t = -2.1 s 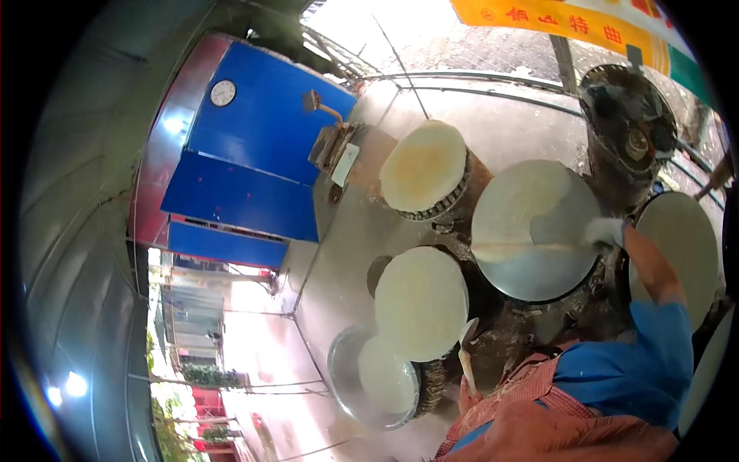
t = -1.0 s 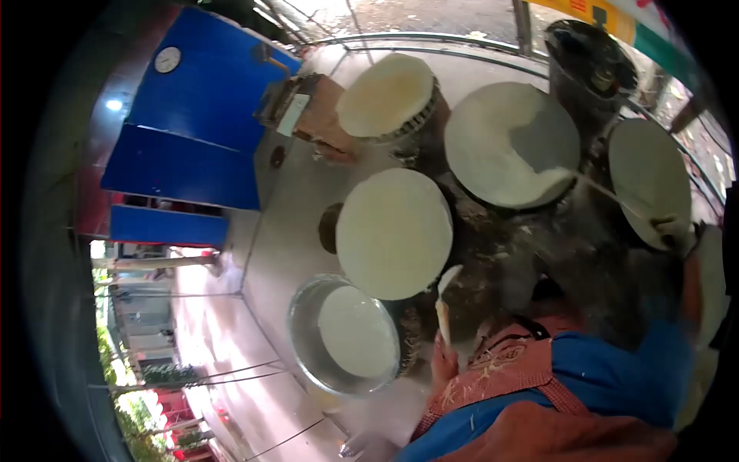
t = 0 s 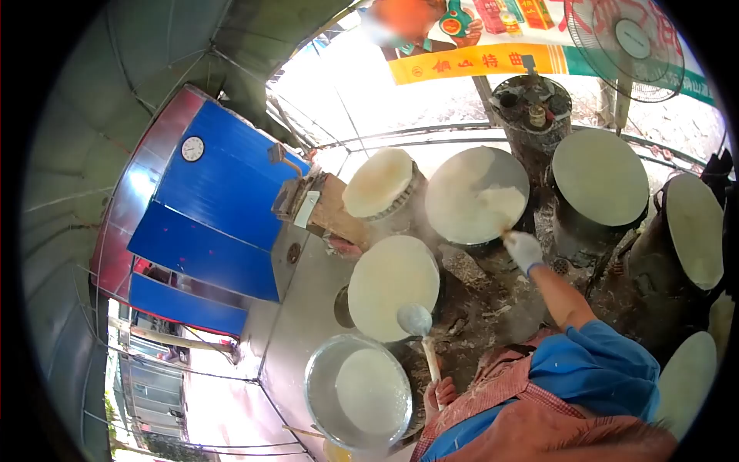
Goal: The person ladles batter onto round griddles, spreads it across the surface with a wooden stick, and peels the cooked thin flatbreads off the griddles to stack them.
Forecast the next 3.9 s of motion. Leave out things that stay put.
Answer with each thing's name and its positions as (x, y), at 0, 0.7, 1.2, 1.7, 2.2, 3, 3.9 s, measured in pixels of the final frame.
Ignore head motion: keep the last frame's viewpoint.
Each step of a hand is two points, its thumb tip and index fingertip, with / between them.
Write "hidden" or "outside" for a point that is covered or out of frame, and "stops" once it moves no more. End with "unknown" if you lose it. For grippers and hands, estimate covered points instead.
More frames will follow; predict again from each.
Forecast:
metal ladle with wooden handle: (426, 343) (461, 306) (459, 307) (448, 315) (438, 277) (462, 261) (626, 304)
long wooden spreading stick: (499, 219) (510, 184) (499, 155) (494, 194) (510, 162) (499, 225) (697, 336)
left hand: (434, 382)/(440, 362) (462, 345)/(463, 349) (465, 344)/(467, 348) (451, 352)/(456, 339) (439, 300)/(437, 309) (455, 282)/(458, 291) (609, 318)/(598, 325)
right hand: (514, 241)/(517, 242) (540, 216)/(544, 217) (514, 179)/(519, 181) (523, 215)/(524, 216) (534, 187)/(537, 189) (535, 257)/(541, 252) (678, 383)/(677, 388)

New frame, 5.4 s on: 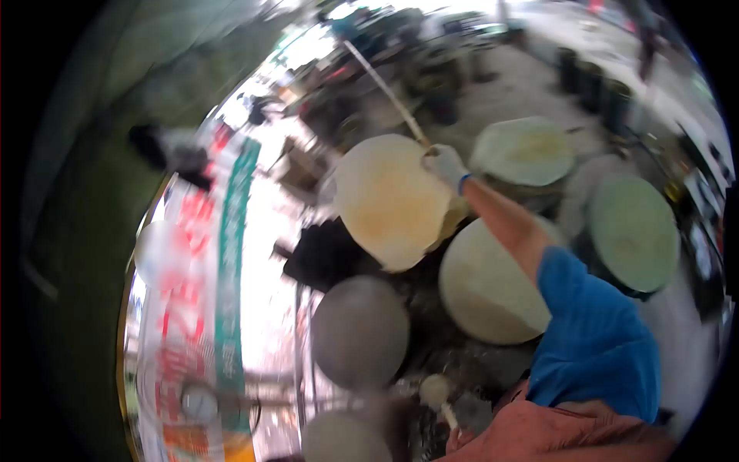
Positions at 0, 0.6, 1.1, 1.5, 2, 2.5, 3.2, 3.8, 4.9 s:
metal ladle with wooden handle: (443, 405) (473, 384) (435, 417) (407, 443) (414, 440) (438, 420) (555, 385) (599, 374) (545, 380)
long wooden spreading stick: (389, 95) (575, 118) (370, 255) (298, 385) (290, 399) (429, 332) (689, 326) (644, 279) (609, 109)
thin round flatbread: (393, 200) (524, 153) (526, 150) (526, 150) (526, 150) (526, 150) (526, 150) (526, 150) hidden
thin round flatbread: (634, 231) (634, 231) (634, 231) (634, 231) (634, 231) (634, 231) (634, 231) (634, 231) (554, 146)
left hand: (457, 411)/(462, 418) (479, 377)/(490, 375) (448, 439)/(456, 437) outside outside/(429, 458) (445, 450)/(451, 447) (539, 418)/(534, 430) (588, 406)/(597, 403) (547, 417)/(550, 423)
right hand: (426, 158)/(428, 158) (570, 151)/(574, 156) (439, 253)/(440, 248) (312, 349)/(307, 349) (305, 368)/(302, 367) (417, 441)/(405, 423) (687, 348)/(691, 346) (668, 311)/(673, 294) (630, 103)/(629, 101)

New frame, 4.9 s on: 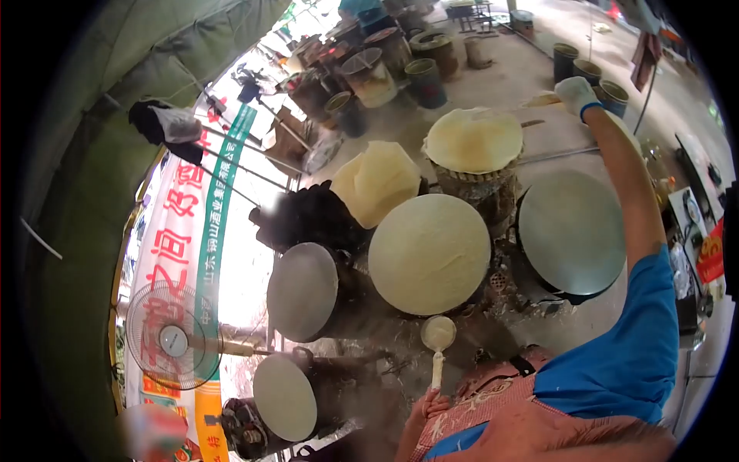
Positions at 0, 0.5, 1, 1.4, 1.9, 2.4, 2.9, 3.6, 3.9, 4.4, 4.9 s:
metal ladle with wooden handle: (438, 355) (433, 369) (448, 417) outside outside outside hidden outside (283, 371) (272, 291) (247, 308)
long wooden spreading stick: (537, 102) (532, 101) (473, 289) (376, 446) outside outside hidden (397, 452) (337, 312) (304, 276) (281, 287)
thin round flatbread: (476, 137) (475, 127) (464, 147) stops
left hand: (435, 391)/(436, 398) (447, 387)/(451, 399) (482, 432)/(489, 431) outside outside outside unknown
right hand: (565, 96)/(564, 94) (521, 107)/(522, 114) (455, 167)/(457, 162) (420, 416)/(415, 412) outside outside outside (413, 419)/(412, 408) (383, 299)/(390, 291) (331, 287)/(333, 282) (301, 293)/(303, 289)

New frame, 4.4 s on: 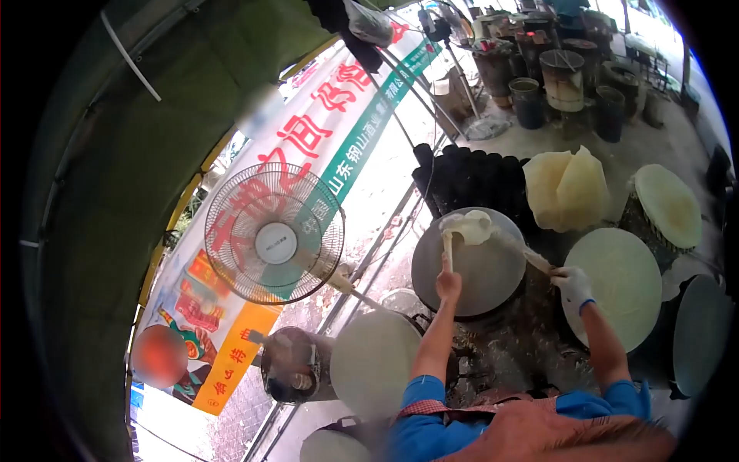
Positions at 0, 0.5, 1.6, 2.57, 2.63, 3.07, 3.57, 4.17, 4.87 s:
metal ladle with wooden handle: (448, 243) (416, 249) (424, 324) (419, 355) (420, 358) (421, 367) (418, 384) (397, 410) (408, 411)
long wooden spreading stick: (520, 248) (470, 244) (480, 242) (459, 260) (470, 270) (471, 275) (513, 280) (507, 319) (509, 304)
left hand: (453, 271)/(443, 251) (420, 291)/(409, 269) (429, 365)/(420, 346) (441, 392)/(421, 379) (442, 394)/(422, 382) (446, 401)/(425, 391) (437, 421)/(419, 407) (413, 455)/(397, 434) (415, 449)/(415, 457)
right hand: (550, 277)/(549, 272) (496, 264)/(496, 259) (516, 256)/(514, 256) (510, 255)/(506, 254) (520, 259)/(516, 258) (519, 252)/(519, 253) (573, 256)/(564, 259) (530, 350)/(533, 347) (527, 333)/(531, 336)

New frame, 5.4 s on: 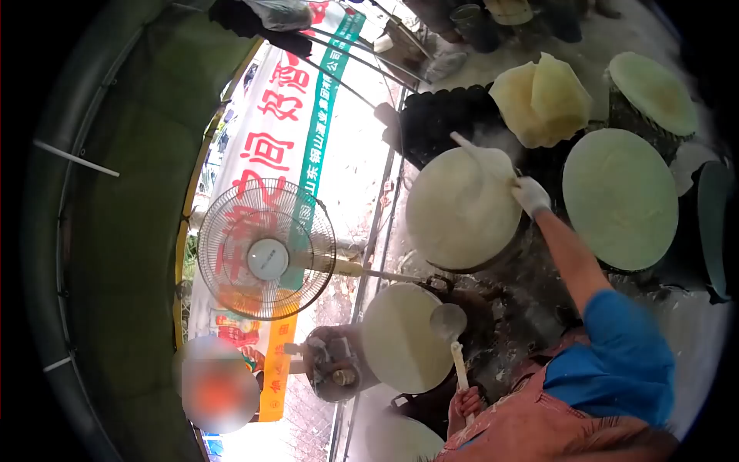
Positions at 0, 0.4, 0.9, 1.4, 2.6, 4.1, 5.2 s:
metal ladle with wooden handle: (455, 346) (445, 364) (435, 357) (434, 278) outside outside outside
long wooden spreading stick: (485, 159) (495, 202) (495, 160) (509, 208) (466, 460) outside outside
left hand: (466, 388)/(464, 398) (453, 399)/(451, 410) (442, 388)/(448, 371) (443, 298)/(442, 309) outside outside outside
right hand: (513, 188)/(514, 184) (521, 220)/(519, 217) (530, 195)/(531, 193) (554, 224)/(558, 225) (489, 434)/(488, 425) outside outside

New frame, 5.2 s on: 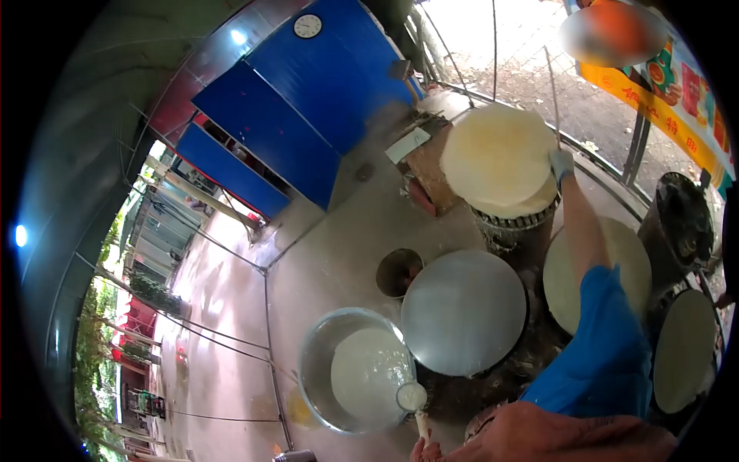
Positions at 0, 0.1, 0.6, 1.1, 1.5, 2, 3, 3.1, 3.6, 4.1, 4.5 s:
metal ladle with wooden handle: (419, 416) (418, 413) (399, 411) (367, 420) (362, 413) (235, 413) (373, 417) (400, 410) (442, 302) (378, 289) (392, 384)
long wooden spreading stick: (553, 102) (561, 134) (516, 164) (361, 402) (379, 404) (303, 393) (446, 430) (479, 418) (500, 337) (485, 313) (452, 323)
thin round flatbread: (499, 158) (505, 173) (510, 179) stops
left hand: (425, 427)/(431, 427) (430, 421)/(436, 419) (410, 435)/(416, 431) (370, 423)/(369, 427) (367, 415)/(364, 421) (244, 431)/(246, 426) (366, 419)/(375, 420) (388, 417)/(392, 423) (441, 326)/(434, 312) (389, 342)/(376, 316) (387, 421)/(384, 401)
right hand: (550, 149)/(552, 156) (551, 174)/(552, 178) (532, 198)/(544, 192) (379, 390)/(385, 387) (400, 412)/(410, 406) (346, 409)/(343, 399) (483, 457)/(497, 449) (521, 454)/(534, 446) (522, 377)/(527, 371) (493, 340)/(494, 337) (465, 353)/(473, 347)

